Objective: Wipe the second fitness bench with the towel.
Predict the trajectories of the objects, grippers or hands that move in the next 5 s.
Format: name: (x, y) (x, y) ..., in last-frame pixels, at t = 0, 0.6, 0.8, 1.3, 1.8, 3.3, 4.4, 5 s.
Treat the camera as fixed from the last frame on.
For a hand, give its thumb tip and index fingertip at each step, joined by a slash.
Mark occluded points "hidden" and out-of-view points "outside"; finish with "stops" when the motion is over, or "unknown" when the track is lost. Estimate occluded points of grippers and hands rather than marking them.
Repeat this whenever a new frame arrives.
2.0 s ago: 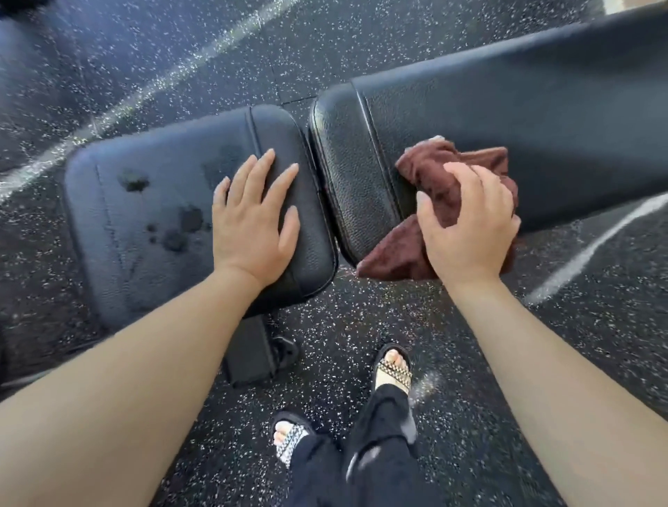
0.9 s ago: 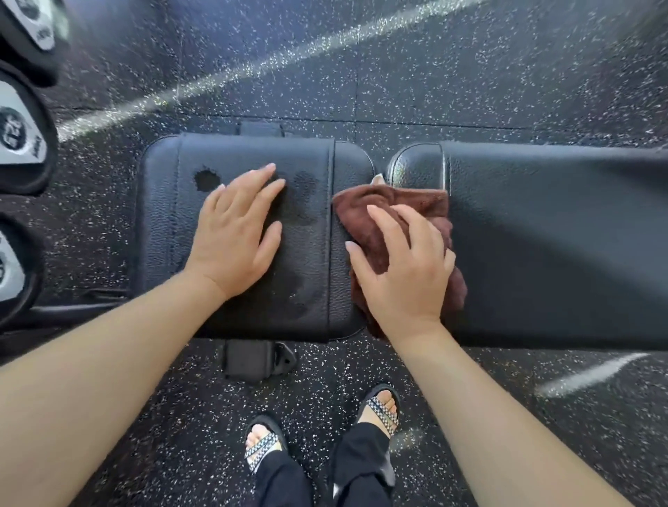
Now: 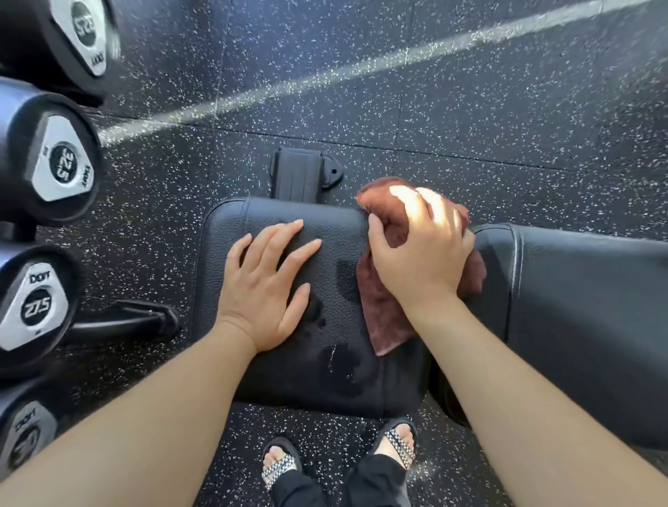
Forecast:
reddish-brown towel: (407, 256) (395, 302) (390, 312) (386, 257) (365, 276) (250, 240) (376, 377) (222, 368)
left hand: (302, 283)/(310, 239) (305, 282)/(312, 240) (304, 282)/(312, 239) (296, 281)/(304, 235) (271, 248)/(267, 204) (165, 240)/(178, 211) (294, 298)/(304, 252) (146, 319)/(162, 281)
right hand: (376, 219)/(399, 196) (348, 283)/(377, 254) (341, 307)/(381, 254) (347, 244)/(388, 202) (329, 269)/(356, 234) (214, 233)/(237, 197) (347, 375)/(379, 351) (182, 369)/(203, 355)

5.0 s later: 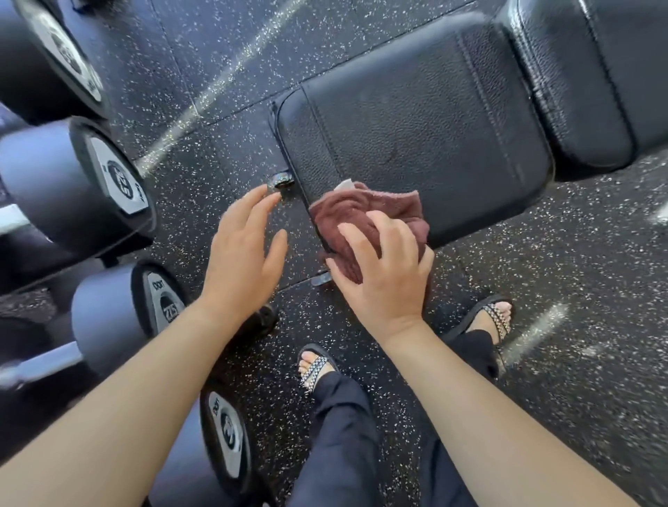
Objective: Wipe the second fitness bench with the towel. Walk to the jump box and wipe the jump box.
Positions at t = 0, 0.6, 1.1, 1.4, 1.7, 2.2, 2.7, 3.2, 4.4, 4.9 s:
reddish-brown towel: (368, 230) (514, 180) (503, 121) (505, 139) (488, 145) (402, 194) outside hidden hidden hidden
left hand: (279, 231)/(273, 195) (428, 149)/(421, 115) (434, 116)/(426, 78) (434, 116)/(423, 80) (412, 118)/(413, 89) (350, 100)/(360, 64) unknown
right hand: (333, 256)/(348, 225) (492, 187)/(525, 151) (478, 110)/(496, 70) (482, 157)/(499, 108) (455, 146)/(481, 109) (365, 201)/(388, 162) outside unknown

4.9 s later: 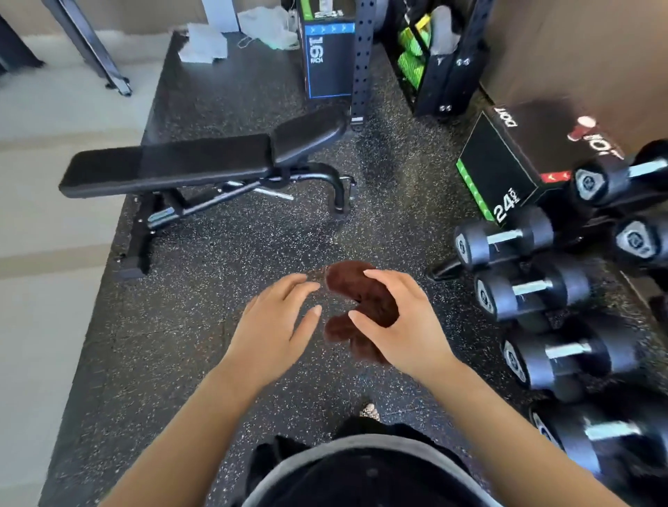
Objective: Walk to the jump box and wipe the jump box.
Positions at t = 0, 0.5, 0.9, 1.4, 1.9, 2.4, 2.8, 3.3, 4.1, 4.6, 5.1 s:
reddish-brown towel: (363, 308) (440, 249) (423, 160) (430, 97) (500, 53) (531, 38) (541, 9) (545, 5) (525, 75) (509, 102) (509, 103)
left hand: (316, 305)/(317, 283) (403, 231)/(401, 216) (397, 144)/(397, 139) (411, 86)/(412, 85) (483, 38)/(483, 40) (517, 24)/(517, 27) outside/(531, 2) outside (520, 64)/(517, 67) (506, 93)/(504, 96) (506, 88)/(504, 90)
right hand: (353, 313)/(363, 272) (429, 251)/(442, 223) (413, 160)/(427, 141) (423, 96)/(436, 83) (493, 53)/(504, 44) (524, 38)/(536, 30) (535, 11)/(547, 3) (540, 5)/outside (520, 76)/(524, 73) (505, 103)/(510, 99) (505, 102)/(510, 99)

